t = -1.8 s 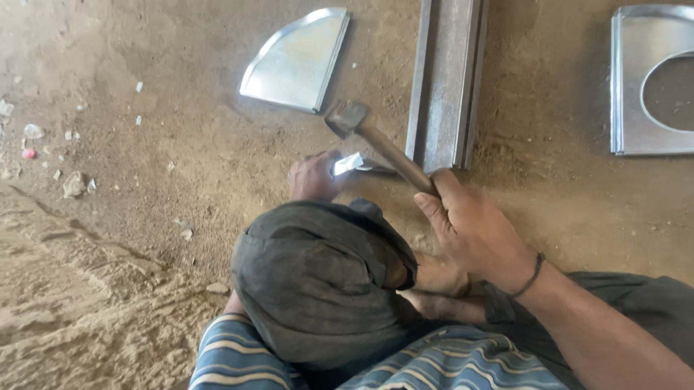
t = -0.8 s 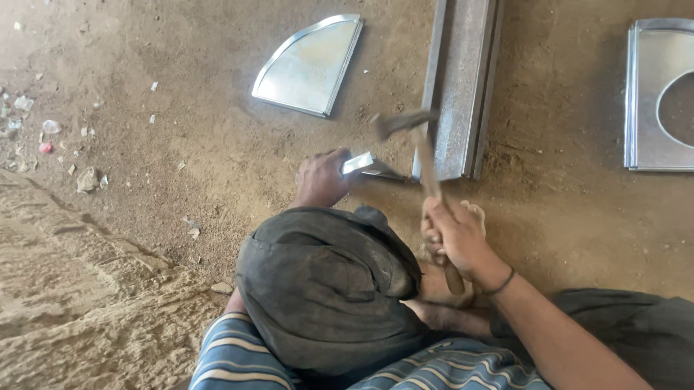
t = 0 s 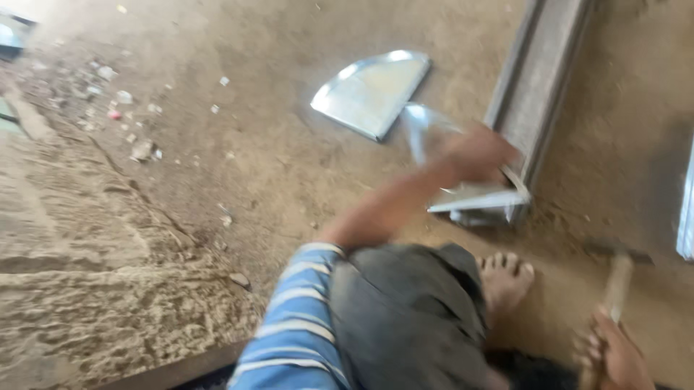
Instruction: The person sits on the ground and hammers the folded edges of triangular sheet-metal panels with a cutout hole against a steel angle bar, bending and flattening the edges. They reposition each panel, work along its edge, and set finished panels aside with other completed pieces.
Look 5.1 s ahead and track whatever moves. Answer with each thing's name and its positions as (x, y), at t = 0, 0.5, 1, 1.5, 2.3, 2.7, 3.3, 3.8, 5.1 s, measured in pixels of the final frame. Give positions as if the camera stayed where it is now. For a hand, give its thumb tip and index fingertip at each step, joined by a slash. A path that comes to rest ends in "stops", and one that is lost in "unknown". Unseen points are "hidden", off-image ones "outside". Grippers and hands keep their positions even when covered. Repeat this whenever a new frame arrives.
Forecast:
wooden-handled hammer: (614, 303) (608, 292) (614, 304) (629, 295) (568, 288) (580, 283) (679, 303) (579, 274) (643, 254)
quarter-circle metal panel with round hole: (461, 173) (454, 174) (460, 157) (496, 154) (503, 163) (500, 172) (490, 193) (476, 207) (462, 202)
left hand: (503, 185)/(501, 169) (431, 200)/(392, 195) (399, 152)/(407, 153) (426, 148)/(436, 154) (450, 146)/(447, 152) (453, 147)/(452, 147) (448, 162)/(446, 171) (433, 166)/(431, 174) (428, 166)/(423, 177)
right hand: (602, 311)/(598, 323) (579, 284)/(580, 298) (590, 303)/(589, 309) (608, 310)/(610, 315) (547, 301)/(553, 312) (557, 294)/(562, 303) (617, 285)/(610, 301) (600, 287)/(578, 299) (639, 263)/(602, 275)

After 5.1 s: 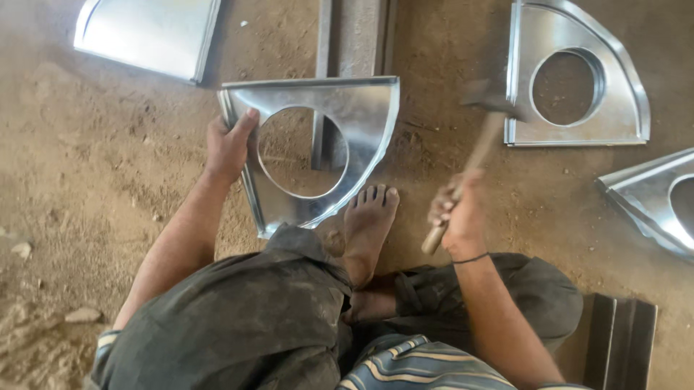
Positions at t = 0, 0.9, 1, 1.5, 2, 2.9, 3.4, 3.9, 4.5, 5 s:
wooden-handled hammer: (475, 163) (449, 190) (419, 197) (478, 168) (454, 155) (407, 209) stops
quarter-circle metal panel with round hole: (307, 148) (313, 142) (305, 138) (311, 147) (311, 151) (566, 168) outside outside stops
quarter-circle metal panel with round hole: (569, 81) (569, 81) (569, 81) (569, 81) (569, 81) (569, 81) (569, 81) (569, 81) (569, 81) (589, 128)
left hand: (254, 112)/(254, 127) (258, 106)/(258, 120) (254, 106)/(255, 118) (260, 110)/(261, 125) (260, 111)/(262, 124) (350, 142)/(354, 129) (355, 154)/(354, 153) (384, 182)/(382, 150) (376, 191)/(374, 163) (408, 166)/(406, 109)
right hand: (472, 173)/(447, 190) (456, 201)/(436, 217) (421, 204)/(410, 223) (467, 184)/(443, 199) (462, 164)/(442, 188) (606, 228)/(601, 220) outside (576, 173)/(588, 158) (525, 153)/(529, 143) (630, 148)/(635, 147)

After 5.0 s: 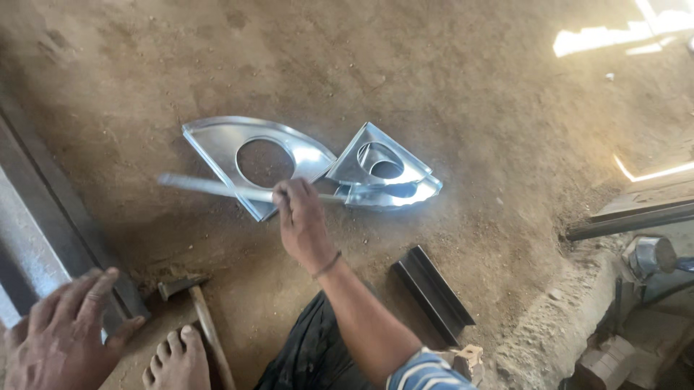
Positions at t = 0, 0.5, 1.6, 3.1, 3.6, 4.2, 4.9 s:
wooden-handled hammer: (208, 330) (208, 330) (217, 313) (232, 280) (269, 264) (203, 320) (205, 330)
quarter-circle metal panel with round hole: (260, 194) (82, 219) outside outside (9, 321) outside (9, 311)
left hand: (152, 311)/(113, 266) (22, 280)/outside (81, 337)/(21, 320) (97, 332)/(49, 307) (91, 340)/(51, 317) (83, 333)/(44, 316) (86, 327)/(41, 306)
right hand: (277, 197)/(278, 195) (256, 286)/(259, 264) (213, 325)/(216, 332) (245, 309)/(237, 333) (262, 301)/(241, 323) (216, 337)/(215, 371) (215, 348)/(220, 375)

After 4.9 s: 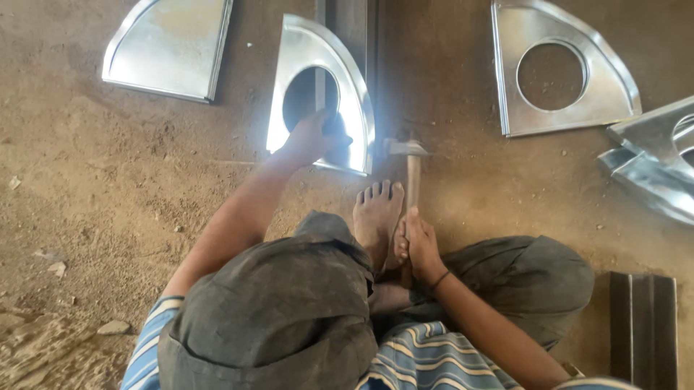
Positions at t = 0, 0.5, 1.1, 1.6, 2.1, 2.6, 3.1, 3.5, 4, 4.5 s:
wooden-handled hammer: (413, 197) (577, 226) (418, 191) (396, 189) (431, 186) (398, 227) (498, 171) (428, 179) (435, 177) (464, 180)
quarter-circle metal panel with round hole: (318, 101) (317, 124) (317, 116) (316, 111) (318, 106) (320, 110) (317, 125) stops
left hand: (350, 140)/(333, 108) (353, 162)/(343, 145) (354, 145)/(344, 131) (352, 129)/(342, 122) (351, 124)/(341, 118) (350, 126)/(339, 124) (349, 146)/(346, 145) (350, 154)/(344, 155) (348, 141)/(344, 146) (345, 133)/(343, 145)
right hand: (413, 216)/(403, 237) (533, 234)/(496, 226) (412, 212)/(408, 213) (408, 192)/(395, 220) (437, 190)/(412, 224) (419, 218)/(405, 257) (486, 210)/(462, 211) (431, 201)/(421, 219) (446, 200)/(423, 222) (454, 193)/(425, 215)

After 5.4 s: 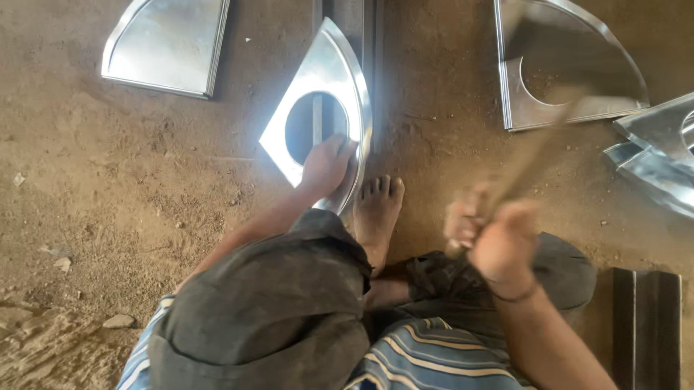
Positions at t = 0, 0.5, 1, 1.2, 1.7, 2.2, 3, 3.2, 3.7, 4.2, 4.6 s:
wooden-handled hammer: (526, 160) (481, 158) (534, 168) (409, 180) (430, 173) (431, 188) (526, 152) (479, 188) (407, 181) (421, 176) (416, 186)
quarter-circle metal panel with round hole: (321, 124) (325, 137) (327, 131) (322, 125) (323, 118) (324, 116) (317, 145) (317, 143) (322, 139) (321, 129) (323, 130)
left hand: (353, 143)/(348, 146) (356, 161)/(352, 174) (354, 149)/(354, 166) (354, 136)/(354, 150) (355, 126)/(353, 136) (353, 105)/(354, 114) (355, 161)/(353, 161) (357, 150)/(353, 160) (356, 139)/(355, 149) (355, 128)/(357, 136) (348, 114)/(352, 126)
right hand: (522, 208)/(479, 214) (480, 200)/(454, 211) (506, 196)/(464, 206) (416, 187)/(406, 217) (430, 187)/(409, 212) (425, 206)/(416, 229) (517, 189)/(482, 200) (439, 194)/(422, 211) (414, 195)/(409, 214) (420, 192)/(408, 217) (403, 210)/(405, 230)

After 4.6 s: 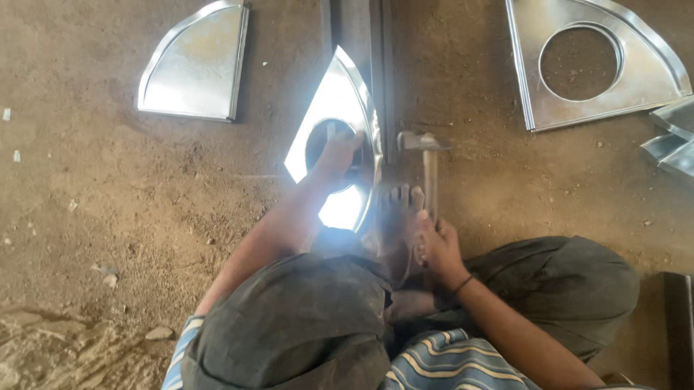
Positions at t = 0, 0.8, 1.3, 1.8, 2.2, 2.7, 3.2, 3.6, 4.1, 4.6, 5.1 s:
wooden-handled hammer: (430, 195) (473, 170) (458, 165) (481, 162) (466, 178) (429, 202) (417, 195) (445, 192) (416, 188) (452, 158) (478, 165)
quarter-circle metal panel with round hole: (336, 146) (327, 167) (334, 158) (335, 156) (336, 151) (335, 153) (324, 177) (332, 171) (329, 162) (331, 171) (327, 188)
left hand: (359, 130)/(365, 140) (376, 175)/(369, 165) (364, 151)/(362, 157) (365, 148)/(361, 157) (362, 142)/(360, 158) (357, 122)/(366, 138) (365, 158)/(357, 160) (363, 153)/(363, 171) (360, 139)/(362, 155) (361, 158)/(359, 170) (359, 180)/(354, 197)
right hand: (420, 219)/(422, 240) (479, 197)/(463, 218) (466, 193)/(451, 215) (468, 196)/(448, 215) (455, 204)/(435, 224) (434, 219)/(424, 243) (419, 204)/(414, 213) (440, 197)/(425, 214) (418, 194)/(411, 224) (464, 179)/(441, 207) (478, 187)/(456, 208)

